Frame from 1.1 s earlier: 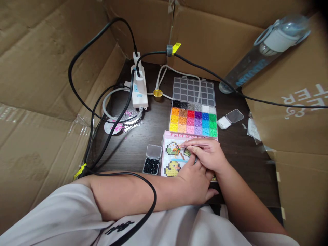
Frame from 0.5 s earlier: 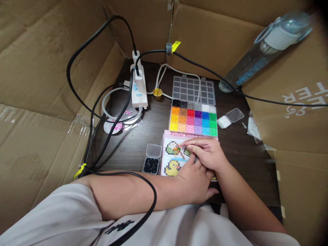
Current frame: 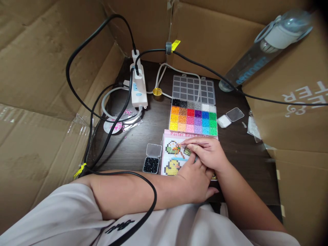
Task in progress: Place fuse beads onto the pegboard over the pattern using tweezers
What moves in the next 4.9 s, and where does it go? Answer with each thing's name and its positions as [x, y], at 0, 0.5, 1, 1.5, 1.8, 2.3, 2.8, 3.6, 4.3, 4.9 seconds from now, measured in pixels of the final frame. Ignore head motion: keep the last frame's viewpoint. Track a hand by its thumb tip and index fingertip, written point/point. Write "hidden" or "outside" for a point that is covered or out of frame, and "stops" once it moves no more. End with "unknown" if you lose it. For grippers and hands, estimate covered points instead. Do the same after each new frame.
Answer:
pink tweezers: [194, 144] [207, 135] [239, 118] [234, 120] [232, 120] [231, 120] [228, 120] [230, 118] [228, 119] [227, 119]
left hand: [220, 191]/[212, 166] [220, 190]/[215, 159] [220, 189]/[216, 159] unknown
right hand: [188, 145]/[182, 144] [204, 132]/[201, 130] [250, 116]/[244, 118] [244, 116]/[237, 119] [240, 117]/[234, 120] [240, 117]/[233, 119] [238, 119]/[231, 118] [241, 117]/[235, 116] [237, 117]/[232, 117] [235, 116]/[232, 117]

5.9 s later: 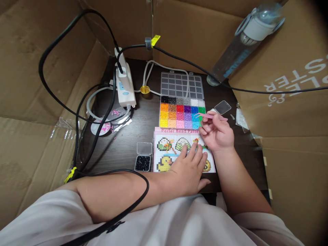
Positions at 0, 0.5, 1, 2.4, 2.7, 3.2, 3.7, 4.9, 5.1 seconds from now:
pink tweezers: [211, 116] [209, 118] [211, 117] [211, 117] [212, 116] [211, 117] [214, 116] [212, 117] [217, 110]
right hand: [214, 112]/[210, 114] [211, 117]/[205, 115] [213, 116]/[208, 114] [212, 115]/[207, 114] [213, 115]/[208, 113] [212, 115]/[208, 113] [216, 114]/[211, 113] [204, 115]/[200, 114] [208, 109]/[204, 109]

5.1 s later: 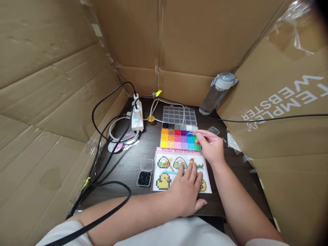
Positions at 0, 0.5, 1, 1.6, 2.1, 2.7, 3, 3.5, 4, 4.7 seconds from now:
pink tweezers: [204, 134] [210, 137] [212, 142] [211, 142] [213, 141] [211, 138] [210, 139] [212, 142] [214, 146] [218, 147]
right hand: [196, 133]/[195, 133] [205, 136]/[205, 134] [204, 141]/[204, 137] [203, 141]/[203, 137] [208, 140]/[205, 132] [202, 142]/[209, 128] [205, 142]/[207, 128] [207, 140]/[204, 135] [211, 143]/[205, 143] [211, 144]/[206, 144]

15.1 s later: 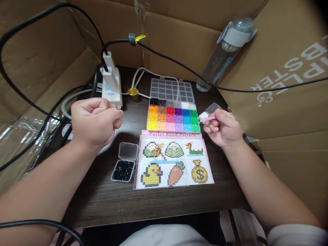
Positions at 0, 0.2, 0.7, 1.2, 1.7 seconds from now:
left hand: [127, 113]/[95, 121] [131, 103]/[98, 117] [126, 118]/[103, 121] [131, 116]/[99, 117] [111, 85]/[104, 118]
right hand: [217, 109]/[218, 122] [213, 112]/[215, 119] [216, 114]/[214, 115] [214, 118]/[211, 116] [215, 117]/[211, 118]

